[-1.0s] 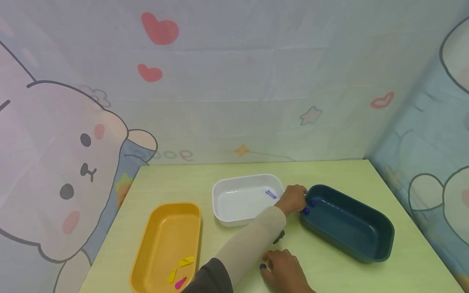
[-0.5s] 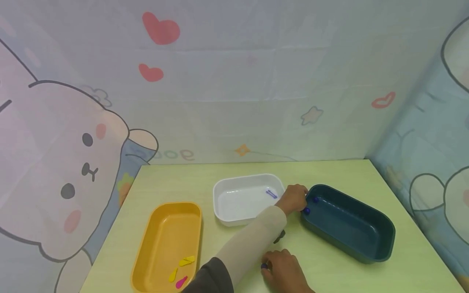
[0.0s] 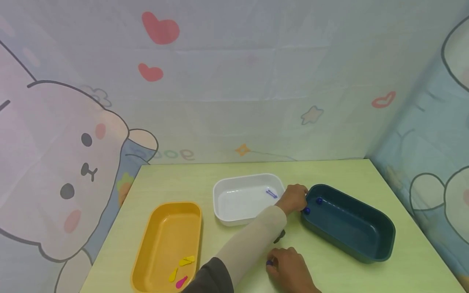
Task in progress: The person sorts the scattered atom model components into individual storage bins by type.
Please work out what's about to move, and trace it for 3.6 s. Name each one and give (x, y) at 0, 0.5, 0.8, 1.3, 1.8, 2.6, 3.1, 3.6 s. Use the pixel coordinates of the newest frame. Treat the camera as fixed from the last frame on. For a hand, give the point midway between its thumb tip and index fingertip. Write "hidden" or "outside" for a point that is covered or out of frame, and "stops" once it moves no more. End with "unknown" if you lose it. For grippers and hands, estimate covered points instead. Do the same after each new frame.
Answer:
small blue atom ball: (270, 263) (283, 255) (295, 248) (313, 230) (318, 220) (336, 218) (351, 217) (351, 217)
right hand: (265, 257) (276, 249) (288, 243) (304, 226) (310, 216) stops

